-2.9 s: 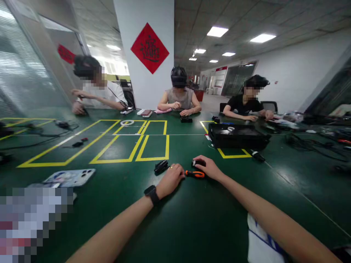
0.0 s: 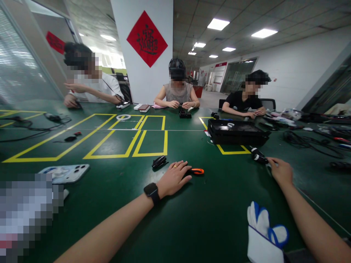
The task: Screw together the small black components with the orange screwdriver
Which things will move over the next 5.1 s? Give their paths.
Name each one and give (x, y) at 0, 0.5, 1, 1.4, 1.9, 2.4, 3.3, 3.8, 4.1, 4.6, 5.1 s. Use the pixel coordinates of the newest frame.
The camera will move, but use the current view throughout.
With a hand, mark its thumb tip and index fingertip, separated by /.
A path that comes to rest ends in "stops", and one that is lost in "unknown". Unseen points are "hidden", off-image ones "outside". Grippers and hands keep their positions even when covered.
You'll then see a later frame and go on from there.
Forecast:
orange and black screwdriver: (195, 172) (195, 172) (195, 172) (195, 172) (195, 172) (195, 172) (195, 172) (194, 160) (194, 156) stops
small black component: (160, 163) (160, 163) (160, 163) (160, 163) (160, 163) (160, 163) (160, 160) (169, 162) (176, 168) (178, 173) (179, 173)
left hand: (191, 178)/(193, 167) (191, 177)/(193, 168) (191, 177)/(193, 167) (191, 178)/(192, 167) (191, 178)/(192, 167) (186, 167)/(185, 150) (164, 165)/(165, 156) (173, 165)/(171, 157) (180, 173)/(182, 164) (182, 178)/(184, 169) (183, 179)/(185, 168)
right hand: (269, 161)/(266, 159) (269, 159)/(266, 157) (262, 158)/(262, 157) (263, 159)/(263, 158) (260, 160)/(260, 155) (261, 158)/(262, 154) (208, 170)/(202, 161) (196, 160)/(195, 157) (198, 161)/(198, 162) (202, 162)/(203, 161) (203, 161)/(201, 160)

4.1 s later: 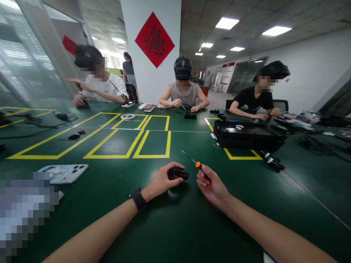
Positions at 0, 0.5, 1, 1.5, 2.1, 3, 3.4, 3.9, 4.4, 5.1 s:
orange and black screwdriver: (200, 167) (205, 169) (203, 169) (208, 166) (209, 177) (203, 194) (205, 193) (203, 192) (205, 193) (204, 189)
small black component: (178, 174) (180, 180) (181, 180) (182, 183) (179, 185) (175, 177) stops
left hand: (183, 180)/(185, 169) (184, 187)/(187, 175) (186, 187)/(189, 174) (186, 191)/(190, 178) (182, 194)/(186, 186) (186, 186)/(184, 171) (185, 183)/(183, 171) stops
right hand: (203, 167)/(203, 169) (208, 169)/(209, 168) (209, 168)/(207, 166) (211, 163)/(207, 164) (205, 178)/(204, 178) (196, 197)/(193, 191) (198, 195)/(195, 191) (197, 196)/(194, 191) (198, 198)/(192, 188) (198, 192)/(195, 192)

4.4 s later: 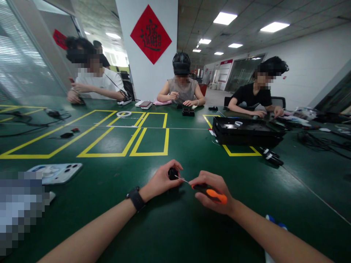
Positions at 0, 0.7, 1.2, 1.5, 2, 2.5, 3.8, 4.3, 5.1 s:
orange and black screwdriver: (205, 191) (204, 186) (208, 187) (205, 185) (205, 180) (209, 186) (205, 193) (207, 192) (206, 187)
left hand: (184, 180)/(182, 171) (184, 180)/(182, 170) (184, 180)/(182, 171) (183, 177)/(181, 170) (183, 180)/(181, 171) (183, 184)/(179, 180) (184, 180)/(178, 181) (185, 180)/(180, 179) (184, 179)/(181, 179)
right hand: (197, 196)/(191, 186) (198, 190)/(194, 189) (202, 187)/(197, 185) (198, 187)/(196, 183) (201, 178)/(197, 177) (199, 183)/(198, 182) (195, 198)/(192, 195) (198, 190)/(196, 187) (199, 190)/(198, 189)

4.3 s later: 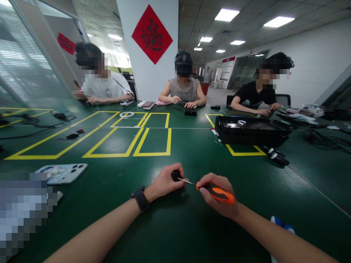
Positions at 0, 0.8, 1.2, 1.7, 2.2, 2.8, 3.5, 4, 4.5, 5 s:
orange and black screwdriver: (211, 192) (209, 187) (210, 187) (205, 190) (207, 191) (207, 191) (207, 189) (210, 189) (203, 173) (209, 185)
left hand: (188, 181)/(183, 179) (188, 180)/(184, 179) (189, 180)/(188, 172) (187, 175)/(178, 178) (187, 176)/(178, 178) (188, 179)/(180, 178) (187, 179)/(180, 178) (188, 177)/(180, 177) (186, 173)/(180, 174) (187, 175)/(179, 177)
right hand: (202, 190)/(199, 188) (202, 190)/(202, 189) (202, 186)/(200, 182) (199, 194)/(195, 191) (201, 193)/(196, 188) (202, 193)/(196, 190) (202, 193)/(197, 190) (201, 192)/(197, 191) (195, 175)/(192, 179) (198, 184)/(196, 185)

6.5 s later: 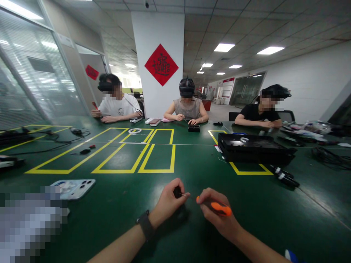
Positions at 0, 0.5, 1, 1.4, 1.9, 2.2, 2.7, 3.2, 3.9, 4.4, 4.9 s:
orange and black screwdriver: (211, 205) (211, 208) (207, 210) (207, 214) (208, 206) (210, 208) (211, 209) (211, 208) (209, 214) (210, 207) (210, 211)
right hand: (202, 206)/(201, 206) (203, 206)/(197, 202) (202, 213)/(199, 213) (201, 219)/(195, 215) (204, 205)/(202, 203) (205, 208)/(204, 208) (206, 209)/(205, 209) (206, 208)/(205, 208) (203, 217)/(199, 208) (207, 208)/(208, 203) (201, 214)/(200, 218)

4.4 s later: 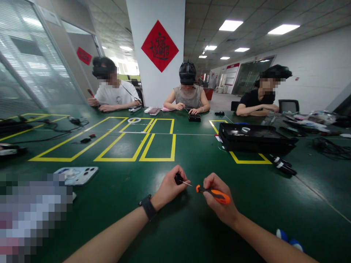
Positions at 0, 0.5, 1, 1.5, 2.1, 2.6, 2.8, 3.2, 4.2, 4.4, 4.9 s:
orange and black screwdriver: (209, 193) (209, 197) (211, 196) (210, 197) (208, 197) (210, 206) (209, 212) (206, 205) (211, 194) (210, 190) (207, 183)
right hand: (206, 194)/(207, 190) (201, 200)/(199, 203) (208, 192)/(205, 180) (205, 196)/(208, 186) (205, 200)/(206, 197) (203, 209)/(208, 219) (202, 223)/(202, 226) (200, 204)/(193, 194) (203, 197)/(203, 203) (205, 188)/(198, 187) (203, 184)/(206, 182)

